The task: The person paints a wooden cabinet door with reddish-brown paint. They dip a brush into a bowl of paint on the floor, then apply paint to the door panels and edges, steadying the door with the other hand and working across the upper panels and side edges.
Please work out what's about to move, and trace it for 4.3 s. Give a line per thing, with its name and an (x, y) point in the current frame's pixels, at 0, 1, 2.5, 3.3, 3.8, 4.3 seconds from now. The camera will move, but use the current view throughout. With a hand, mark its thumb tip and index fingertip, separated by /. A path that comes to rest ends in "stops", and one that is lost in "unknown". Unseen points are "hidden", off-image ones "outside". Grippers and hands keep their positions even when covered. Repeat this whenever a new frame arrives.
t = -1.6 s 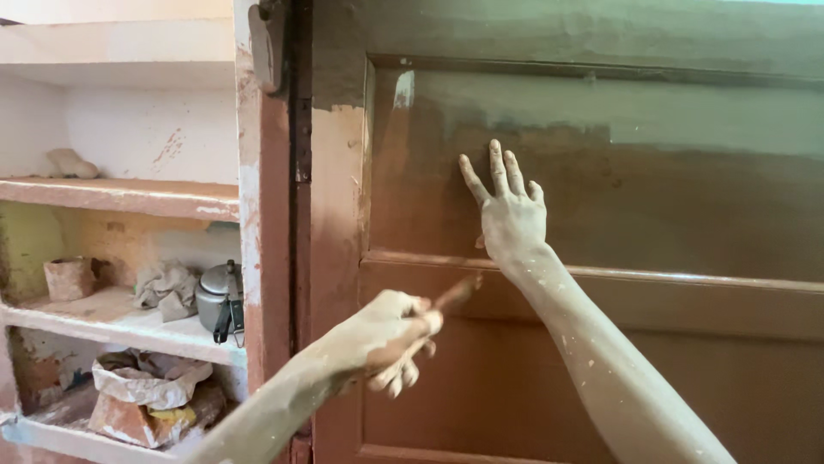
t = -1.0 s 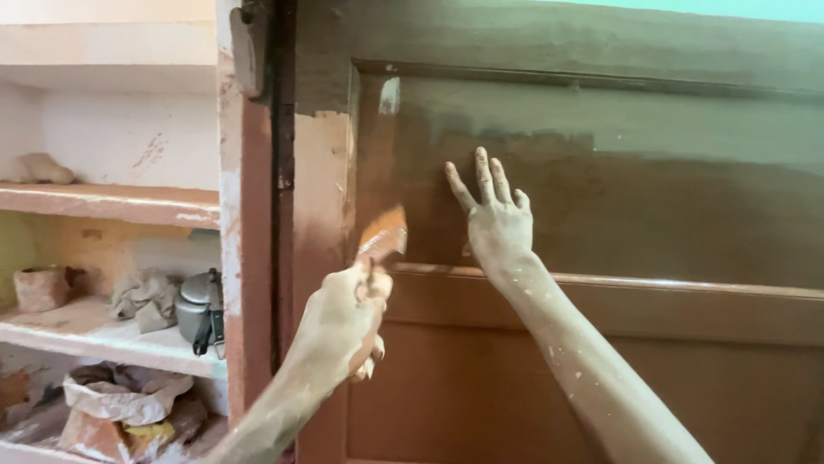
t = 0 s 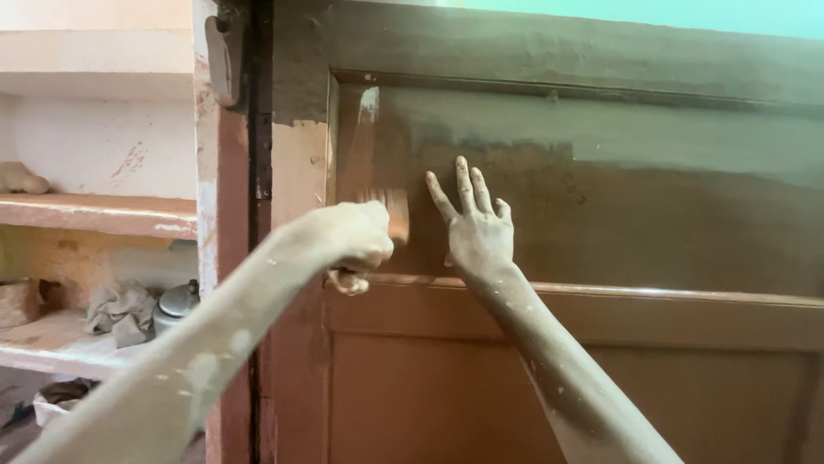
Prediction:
wooden-handled paintbrush: (376, 226) (373, 228) (367, 178) (372, 127) (303, 223) (321, 202)
left hand: (366, 245)/(355, 238) (374, 252)/(363, 268) (302, 191)/(282, 153) (293, 193)/(279, 160) stops
right hand: (452, 261)/(429, 174) (453, 260)/(432, 174) (361, 203)/(357, 188) (366, 156)/(359, 137) (296, 237)/(277, 235) (327, 213)/(309, 213)

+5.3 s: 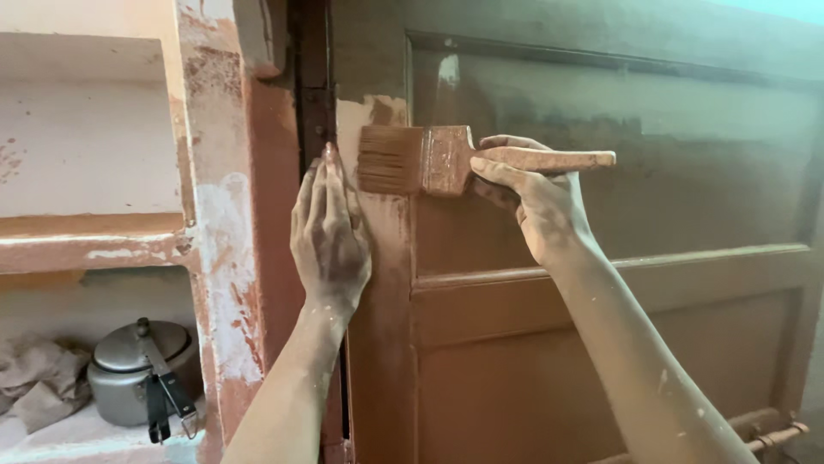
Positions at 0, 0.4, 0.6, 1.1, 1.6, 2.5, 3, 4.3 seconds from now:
wooden-handled paintbrush: (470, 160) (482, 147) (480, 151) (501, 123) (506, 100) (443, 192) (427, 138) (473, 91)
right hand: (490, 161)/(496, 139) (499, 153)/(501, 135) (498, 152)/(503, 133) (520, 125)/(525, 111) (523, 104)/(531, 90) (430, 218)/(416, 203) (439, 147)/(436, 156) (471, 88)/(481, 76)

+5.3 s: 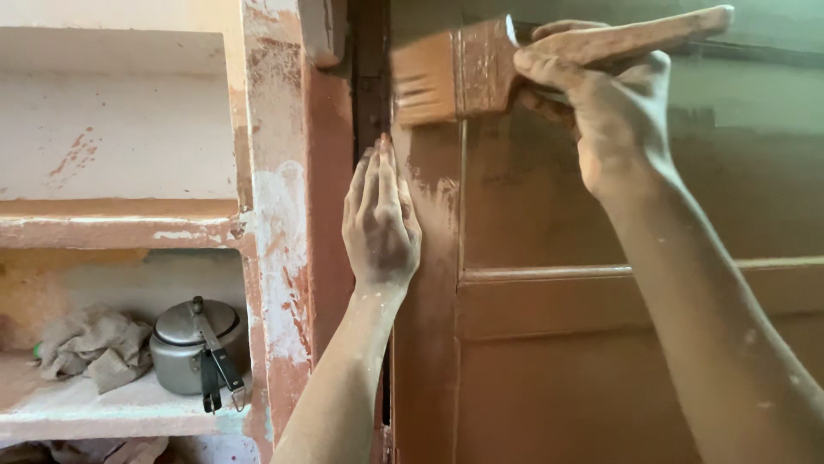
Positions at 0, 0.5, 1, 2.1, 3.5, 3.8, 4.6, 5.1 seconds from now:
wooden-handled paintbrush: (528, 62) (466, 56) (429, 55) (516, 119) (498, 113) (344, 134) (382, 126) (526, 135)
left hand: (398, 179)/(383, 139) (400, 183)/(385, 148) (400, 183)/(387, 147) (398, 184)/(385, 146) (395, 199)/(360, 153) (402, 197)/(382, 164) (407, 191)/(372, 153) (397, 191)/(360, 149)
right hand: (527, 62)/(534, 53) (475, 59)/(470, 74) (421, 45)/(420, 59) (505, 112)/(520, 95) (482, 104)/(476, 118) (356, 142)/(361, 119) (377, 134)/(386, 137) (536, 123)/(549, 114)

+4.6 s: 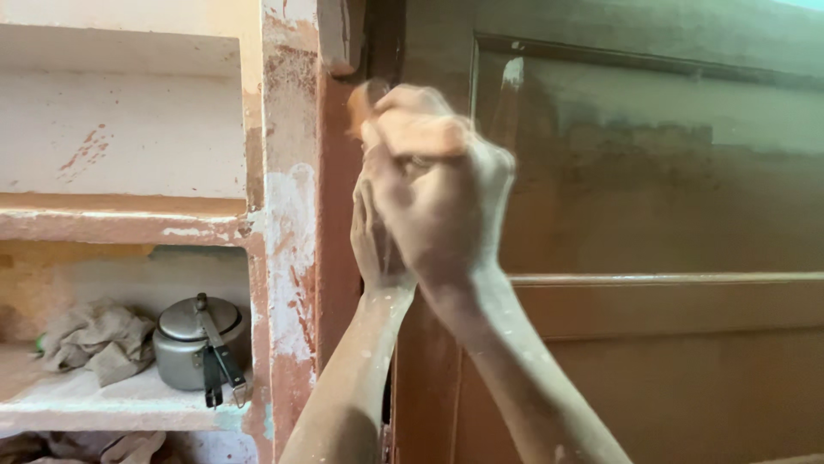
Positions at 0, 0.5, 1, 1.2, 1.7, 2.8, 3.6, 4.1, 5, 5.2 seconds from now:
wooden-handled paintbrush: (393, 126) (528, 141) (513, 132) (529, 135) (528, 134) (525, 134) (534, 207) (538, 150) (579, 210) (604, 219)
left hand: (411, 191)/(379, 153) (401, 190)/(367, 149) (401, 191)/(369, 150) (402, 192)/(369, 151) (404, 192)/(372, 154) (410, 191)/(379, 149) (421, 189)/(407, 153) stops
right hand: (388, 134)/(396, 137) (538, 129)/(551, 121) (521, 131)/(532, 122) (525, 126)/(537, 115) (529, 129)/(548, 112) (503, 104)/(497, 129) (543, 232)/(535, 219) (534, 176)/(533, 170) (597, 215)/(611, 199) (597, 213)/(614, 197)

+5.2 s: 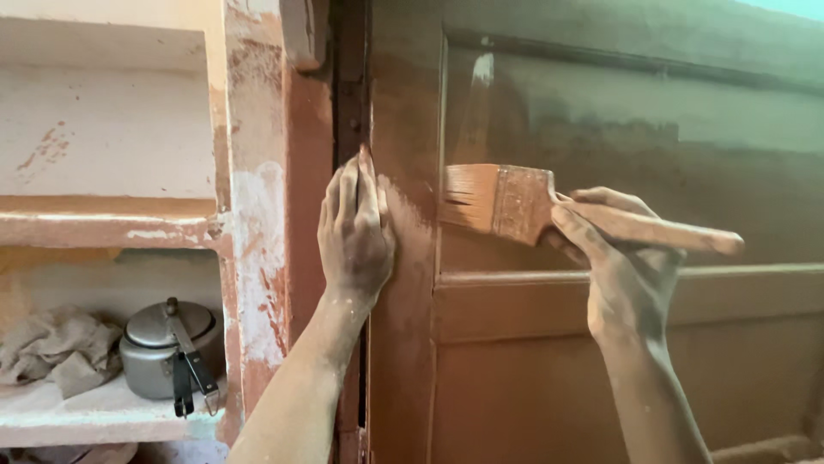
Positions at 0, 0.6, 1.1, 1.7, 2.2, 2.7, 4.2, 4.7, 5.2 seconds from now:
wooden-handled paintbrush: (560, 213) (550, 222) (500, 191) (498, 210) (521, 215) (470, 219) (541, 261) (415, 275) (442, 277)
left hand: (377, 188)/(360, 151) (379, 190)/(367, 157) (368, 222)/(353, 173) (367, 230)/(363, 179) (347, 230)/(343, 175) (350, 228)/(344, 177) (352, 229)/(354, 184) (358, 237)/(361, 189) (361, 234)/(357, 189)
right hand: (553, 207)/(570, 190) (540, 212)/(556, 195) (511, 200)/(522, 182) (511, 216)/(526, 198) (511, 210)/(527, 189) (473, 217)/(490, 199) (518, 242)/(530, 233) (409, 281)/(418, 273) (425, 273)/(427, 265)

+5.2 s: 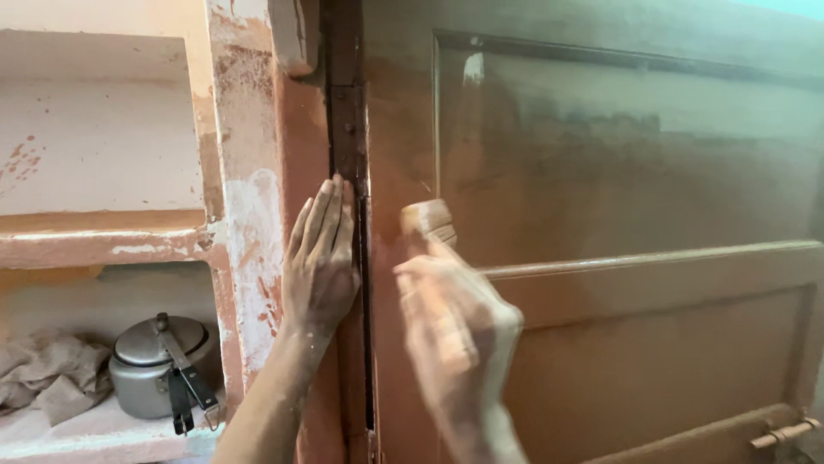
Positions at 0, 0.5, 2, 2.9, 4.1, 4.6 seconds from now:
wooden-handled paintbrush: (434, 271) (527, 283) (478, 282) (522, 299) (397, 307) (466, 298)
left hand: (349, 233)/(342, 188) (343, 231)/(340, 186) (339, 241)/(343, 193) (335, 246)/(340, 197) (345, 247)/(348, 192) (341, 240)/(348, 190)
right hand: (417, 268)/(419, 260) (500, 272)/(507, 261) (464, 277)/(468, 267) (496, 295)/(503, 286) (390, 323)/(391, 321) (443, 304)/(443, 295)

